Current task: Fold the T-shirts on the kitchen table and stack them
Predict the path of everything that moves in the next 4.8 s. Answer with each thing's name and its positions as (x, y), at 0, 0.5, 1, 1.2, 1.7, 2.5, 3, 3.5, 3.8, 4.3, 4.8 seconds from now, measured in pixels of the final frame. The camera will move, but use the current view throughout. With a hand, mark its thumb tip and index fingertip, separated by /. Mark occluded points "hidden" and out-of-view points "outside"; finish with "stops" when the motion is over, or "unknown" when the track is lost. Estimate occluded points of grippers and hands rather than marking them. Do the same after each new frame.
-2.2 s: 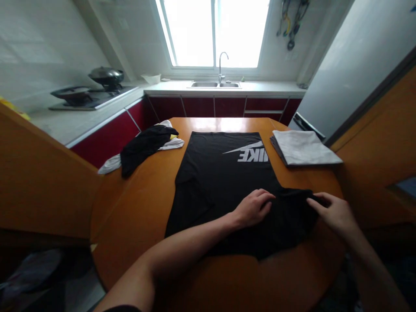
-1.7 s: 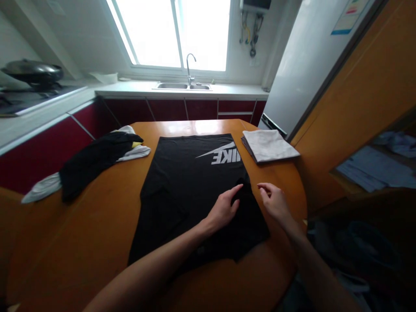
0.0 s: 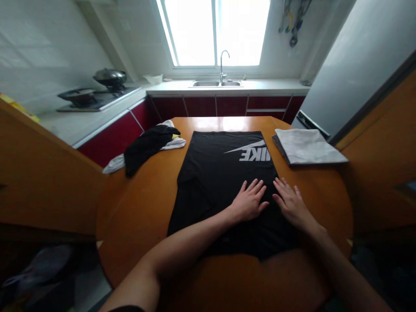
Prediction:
left hand: (269, 205)/(268, 188) (267, 200)/(270, 187) (268, 201)/(270, 186) (267, 202)/(271, 188) (278, 220)/(282, 207) (293, 264)/(296, 251) (290, 263)/(297, 253) (253, 212)/(253, 215) (247, 207)/(249, 210) (282, 259)/(292, 237) (283, 267)/(293, 238)
right hand: (274, 195)/(271, 182) (293, 184)/(288, 174) (278, 192)/(273, 181) (278, 192)/(273, 181) (277, 193)/(272, 181) (273, 196)/(267, 183) (266, 195)/(262, 183) (268, 193)/(263, 182) (267, 198)/(261, 186) (272, 192)/(263, 183) (270, 192)/(265, 181)

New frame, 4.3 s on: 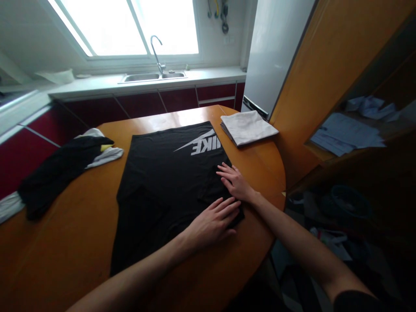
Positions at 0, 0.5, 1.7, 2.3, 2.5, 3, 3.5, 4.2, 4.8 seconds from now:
left hand: (237, 233)/(242, 211) (237, 240)/(243, 212) (200, 195)/(200, 177) (79, 229)/(88, 216) (80, 241)/(87, 226) (102, 238)/(110, 223) (114, 226)/(121, 209) (147, 223)/(145, 203) (144, 222)/(143, 204)
right hand: (222, 178)/(214, 172) (221, 178)/(217, 170) (232, 170)/(229, 161) (228, 178)/(222, 166) (222, 185)/(218, 173) (223, 186)/(220, 175) (220, 187)/(217, 174) (222, 187)/(220, 176) (211, 175)/(213, 160)

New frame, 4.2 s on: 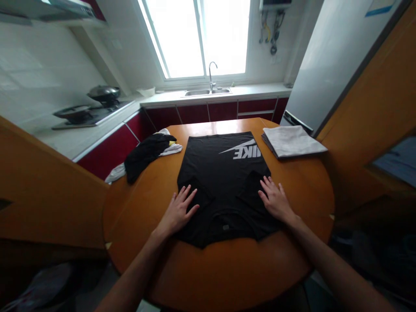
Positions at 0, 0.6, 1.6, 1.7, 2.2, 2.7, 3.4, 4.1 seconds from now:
black Nike T-shirt: (222, 179) (222, 179) (222, 179) (222, 179) (223, 182) (223, 188) (224, 200) (223, 176)
left hand: (197, 205)/(196, 189) (195, 203)/(195, 189) (179, 245)/(188, 242) (176, 246)/(187, 242) (173, 243)/(183, 241) (171, 246)/(179, 247) (166, 247)/(173, 241) (189, 174)/(189, 174)
right hand: (261, 191)/(259, 181) (252, 178)/(255, 166) (280, 225)/(272, 219) (281, 230)/(272, 223) (279, 230)/(273, 232) (282, 234)/(276, 238) (287, 228)/(284, 230) (250, 165)/(251, 165)

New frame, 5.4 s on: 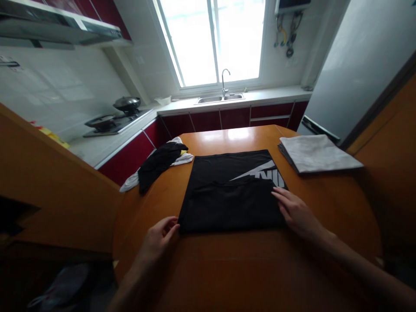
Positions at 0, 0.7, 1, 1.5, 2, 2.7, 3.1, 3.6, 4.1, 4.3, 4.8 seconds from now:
left hand: (178, 224)/(178, 220) (215, 199)/(215, 188) (223, 198)/(220, 185) (235, 211)/(234, 195) (228, 208)/(226, 192) (221, 203)/(220, 188) (221, 204)/(219, 189) (214, 201)/(210, 188) unknown
right hand: (280, 203)/(271, 193) (254, 191)/(256, 178) (254, 190)/(258, 177) (241, 207)/(240, 191) (256, 192)/(260, 179) (253, 192)/(256, 179) (249, 196)/(252, 183) (261, 190)/(265, 180) (257, 192)/(259, 180) (258, 189)/(261, 178) (239, 199)/(245, 185)

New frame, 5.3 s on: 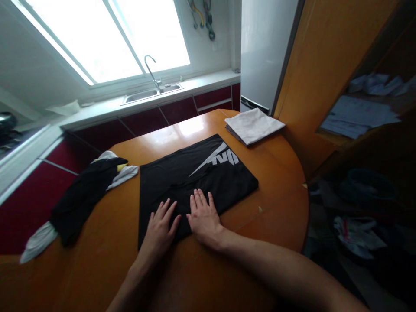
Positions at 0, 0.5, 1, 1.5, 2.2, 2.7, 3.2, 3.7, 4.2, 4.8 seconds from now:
black Nike T-shirt: (190, 186) (190, 186) (190, 186) (190, 186) (190, 186) (190, 186) (190, 186) (192, 189) (195, 202) (204, 250)
left hand: (178, 215)/(177, 202) (160, 214)/(158, 202) (157, 212)/(151, 200) (164, 215)/(160, 202) (150, 217)/(146, 203) (143, 275)/(150, 260) (137, 276)/(153, 259) (142, 266)/(155, 256) (134, 283)/(146, 274) outside
right hand: (185, 216)/(190, 196) (228, 182)/(223, 169) (224, 173)/(222, 162) (224, 175)/(222, 164) (234, 164)/(229, 157) (256, 191)/(247, 186) (253, 192)/(246, 192) (253, 188)/(247, 190) (261, 194)/(255, 196) (291, 211)/(285, 213)

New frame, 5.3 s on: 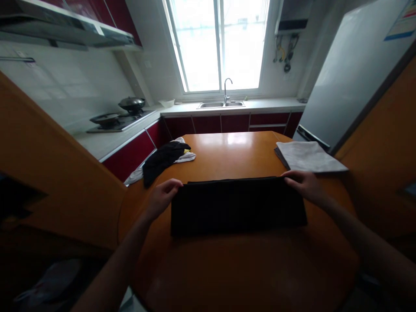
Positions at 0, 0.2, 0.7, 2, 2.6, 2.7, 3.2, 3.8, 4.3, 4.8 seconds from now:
black Nike T-shirt: (238, 205) (236, 201) (235, 198) stops
left hand: (179, 186)/(182, 186) (191, 184)/(193, 184) (195, 181)/(196, 181) (233, 201)/(232, 188) (236, 192)/(236, 181) (236, 192)/(236, 181) (237, 192)/(236, 181) (237, 192)/(236, 181) (237, 193)/(236, 182) (239, 193)/(233, 179)
right hand: (285, 178)/(281, 177) (271, 176)/(270, 176) (269, 175)/(267, 175) (238, 201)/(237, 188) (252, 187)/(253, 176) (252, 188)/(254, 178) (270, 178)/(275, 169) (267, 196)/(270, 185) (241, 185)/(241, 175) (241, 188)/(241, 178)

